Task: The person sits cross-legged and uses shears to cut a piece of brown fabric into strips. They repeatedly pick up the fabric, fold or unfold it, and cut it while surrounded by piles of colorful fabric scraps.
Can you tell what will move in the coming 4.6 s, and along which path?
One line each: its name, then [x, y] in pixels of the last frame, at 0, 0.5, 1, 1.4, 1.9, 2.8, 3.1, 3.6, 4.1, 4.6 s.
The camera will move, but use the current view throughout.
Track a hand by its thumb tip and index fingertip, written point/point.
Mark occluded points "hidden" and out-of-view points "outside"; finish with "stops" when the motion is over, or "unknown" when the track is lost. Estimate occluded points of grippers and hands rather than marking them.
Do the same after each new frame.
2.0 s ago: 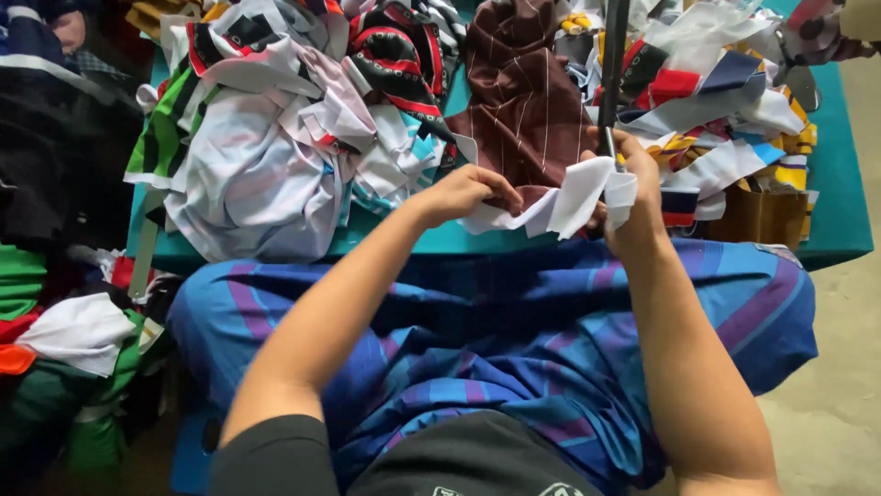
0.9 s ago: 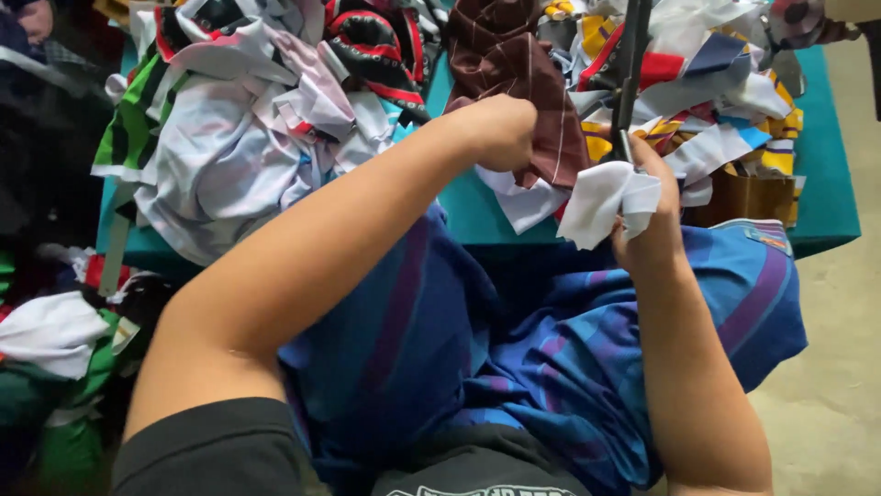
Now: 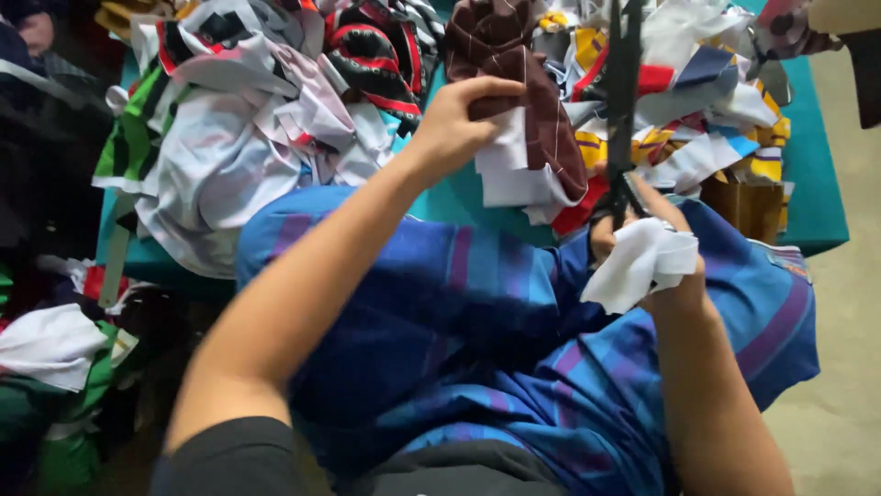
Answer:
black shears with white cloth-wrapped handle: [619, 145] [562, 144] [586, 53] [669, 71] [673, 101] [633, 74] [635, 72] [606, 68] [590, 58] [618, 60]
brown checked fabric with white edge: [516, 96] [516, 78] [493, 67] [525, 118] [542, 90] [511, 80] [511, 73] [500, 66] stops
left hand: [487, 131]/[524, 90] [480, 91]/[499, 41] [491, 143]/[521, 117] [487, 150]/[478, 163] [483, 17]/outside [520, 151]/[505, 195] [535, 139]/[541, 141] [461, 104]/[467, 99] [483, 149]/[516, 151] [506, 151]/[526, 105]
right hand: [638, 207]/[594, 168] [540, 184]/[530, 175] [571, 74]/[574, 70] [634, 125]/[655, 94] [632, 141]/[650, 115] [581, 106]/[613, 87] [589, 96]/[615, 82] [550, 104]/[582, 77] [538, 96]/[577, 68] [567, 86]/[602, 55]

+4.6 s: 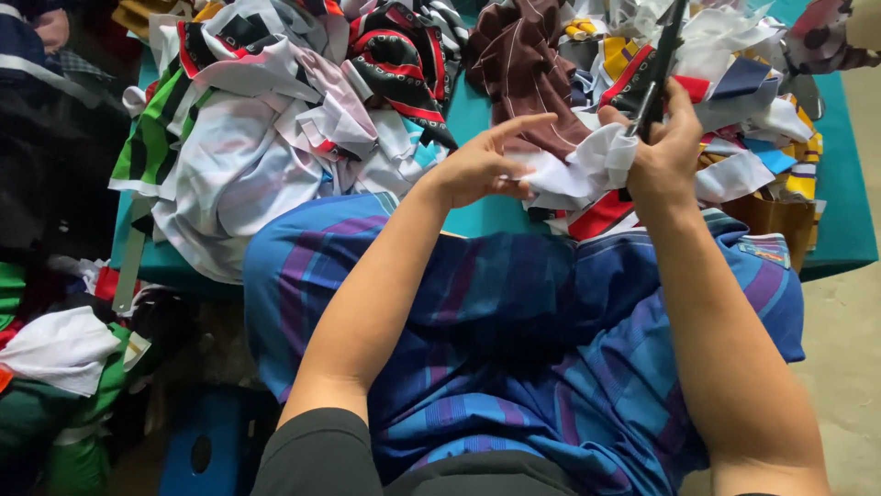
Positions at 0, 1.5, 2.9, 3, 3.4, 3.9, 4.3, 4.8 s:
black shears with white cloth-wrapped handle: [655, 85] [681, 65] [532, 204] stops
left hand: [534, 172]/[554, 125] [503, 153]/[538, 140] [482, 95]/[472, 49] [488, 100]/[478, 50] [507, 118]/[498, 54] [507, 125]/[498, 57] [514, 136]/[506, 60] [519, 144]/[509, 60]
right hand: [601, 110]/[637, 78] [632, 89]/[676, 61] [592, 276]/[540, 230] [577, 266]/[532, 226] [562, 255]/[522, 221] [533, 263]/[520, 223] [533, 253]/[523, 223] [526, 262]/[524, 224]

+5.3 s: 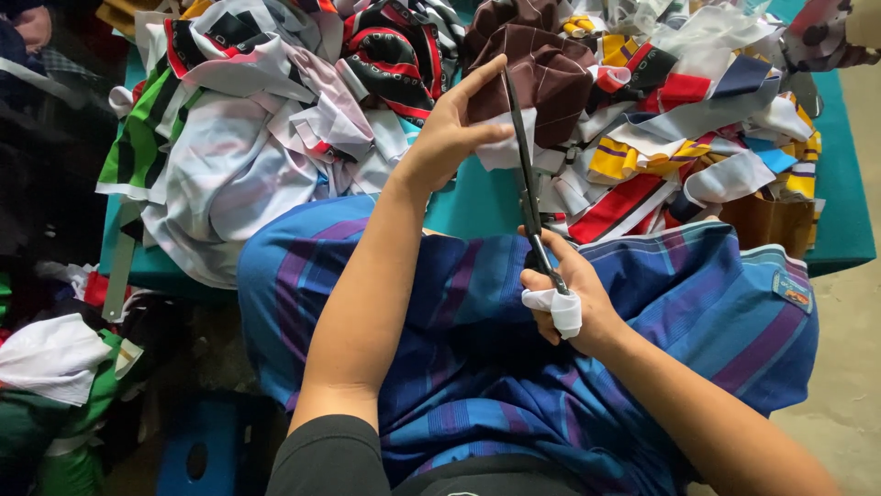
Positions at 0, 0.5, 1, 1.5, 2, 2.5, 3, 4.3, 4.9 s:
black shears with white cloth-wrapped handle: [530, 204] [524, 206] [526, 207] [532, 201] [534, 200] [536, 196] [537, 197] [532, 209] [654, 164]
left hand: [515, 132]/[506, 59] [500, 107]/[503, 71] [501, 118]/[500, 71] [517, 138]/[505, 66] [519, 141]/[507, 65] [523, 150]/[512, 66] [527, 156]/[515, 69] [470, 85]/[484, 83] [500, 121]/[501, 112]
right hand: [520, 271]/[516, 234] [520, 272]/[514, 234] [529, 255]/[516, 228] [536, 258]/[521, 228] [534, 252]/[523, 222] [537, 256]/[518, 226] [537, 246]/[520, 230] [540, 277]/[535, 241] [623, 243]/[653, 190]

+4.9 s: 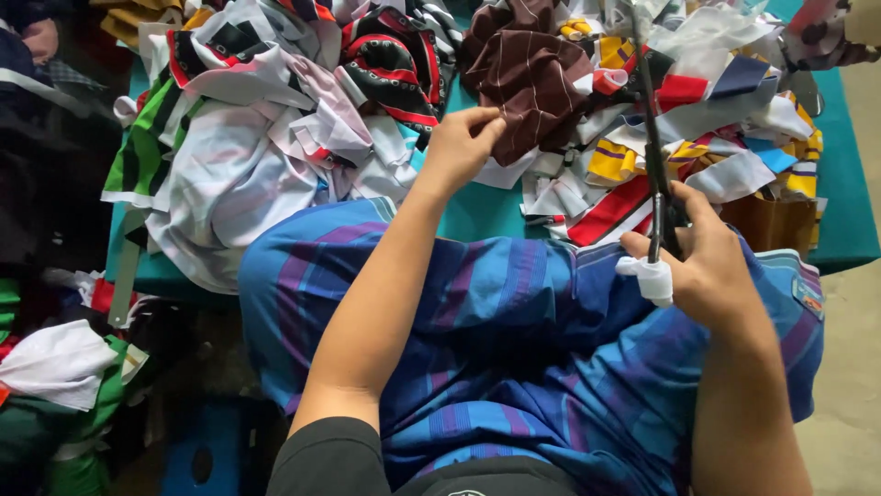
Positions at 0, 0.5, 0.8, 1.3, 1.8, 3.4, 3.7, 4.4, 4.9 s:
black shears with white cloth-wrapped handle: [655, 163] [717, 129] [596, 126] [496, 124] [467, 126] [486, 140] [488, 138] [491, 142] [498, 140]
left hand: [501, 122]/[502, 114] [515, 146]/[512, 141] [531, 116]/[564, 142] [525, 119]/[527, 135] [482, 120]/[487, 125] [500, 131]/[494, 155] [502, 131]/[496, 156] [503, 132]/[498, 155] [489, 95]/[510, 131]
right hand: [625, 242]/[654, 189] [645, 205]/[721, 144] [568, 211]/[602, 129] [493, 224]/[517, 151] [509, 262]/[497, 217] [758, 268]/[753, 261] [807, 208]/[802, 200] [519, 233]/[515, 199] [484, 202]/[496, 173]

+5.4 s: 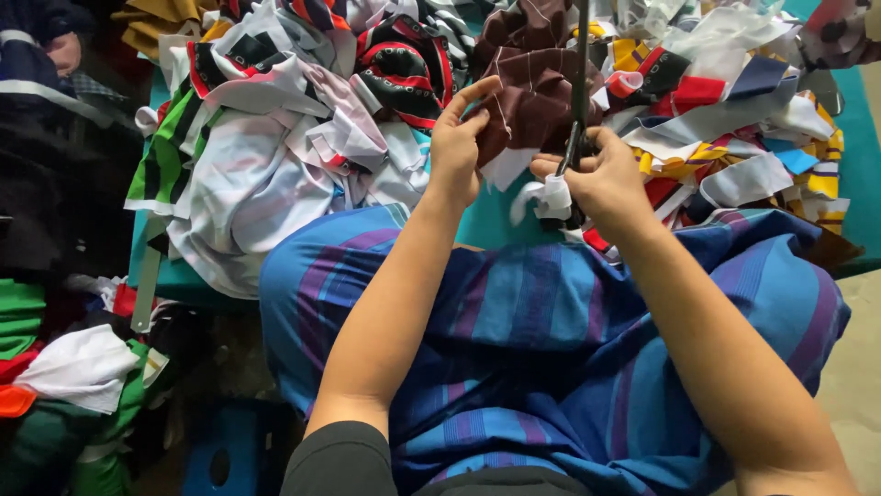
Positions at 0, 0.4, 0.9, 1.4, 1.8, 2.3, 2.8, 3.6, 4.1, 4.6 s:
black shears with white cloth-wrapped handle: [578, 117] [575, 96] [644, 89] [640, 116] [574, 185] [560, 216] [544, 229] [547, 230] [559, 236] [552, 226]
brown checked fabric with white edge: [531, 85] [528, 88] [534, 89] [532, 90] [534, 93] [531, 89] [512, 94] [507, 93] [501, 94] [510, 98]
left hand: [487, 113]/[496, 82] [505, 127]/[527, 101] [526, 156]/[555, 142] [497, 127]/[520, 94] [501, 132]/[517, 115] [476, 110]/[478, 87] [459, 113]/[449, 69] [465, 117]/[445, 64] [466, 123]/[445, 55] [489, 137]/[467, 66]
right hand: [532, 167]/[558, 140] [519, 148]/[553, 119] [591, 123]/[636, 87] [640, 162]/[619, 121] [625, 252]/[571, 214] [640, 285]/[546, 231] [645, 283]/[540, 254] [652, 287]/[536, 252] [665, 298]/[550, 256] [635, 286]/[542, 242]

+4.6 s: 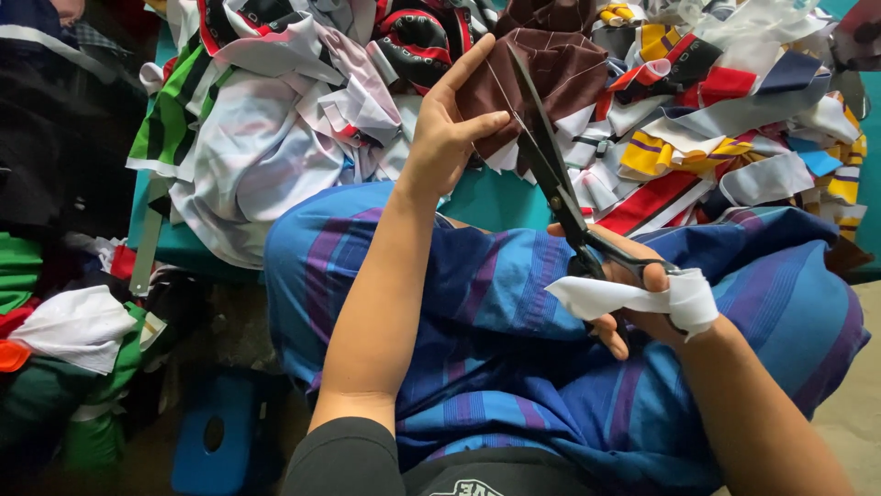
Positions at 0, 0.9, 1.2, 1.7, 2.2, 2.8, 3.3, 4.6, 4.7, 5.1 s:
black shears with white cloth-wrapped handle: [567, 214] [552, 202] stops
left hand: [508, 117]/[490, 40] [527, 140]/[499, 53] [530, 144]/[503, 56] [531, 145]/[502, 55] [531, 150]/[505, 54] [534, 153]/[504, 54] [513, 103]/[502, 58] [531, 138]/[509, 57] stops
right hand: [651, 278]/[554, 229] [557, 284]/[539, 226] [563, 280]/[540, 229] [558, 279]/[539, 226] [555, 278]/[543, 224] [553, 281]/[543, 224] [559, 268]/[540, 227] [554, 282]/[542, 221] [555, 281]/[542, 219] [560, 268]/[543, 215]

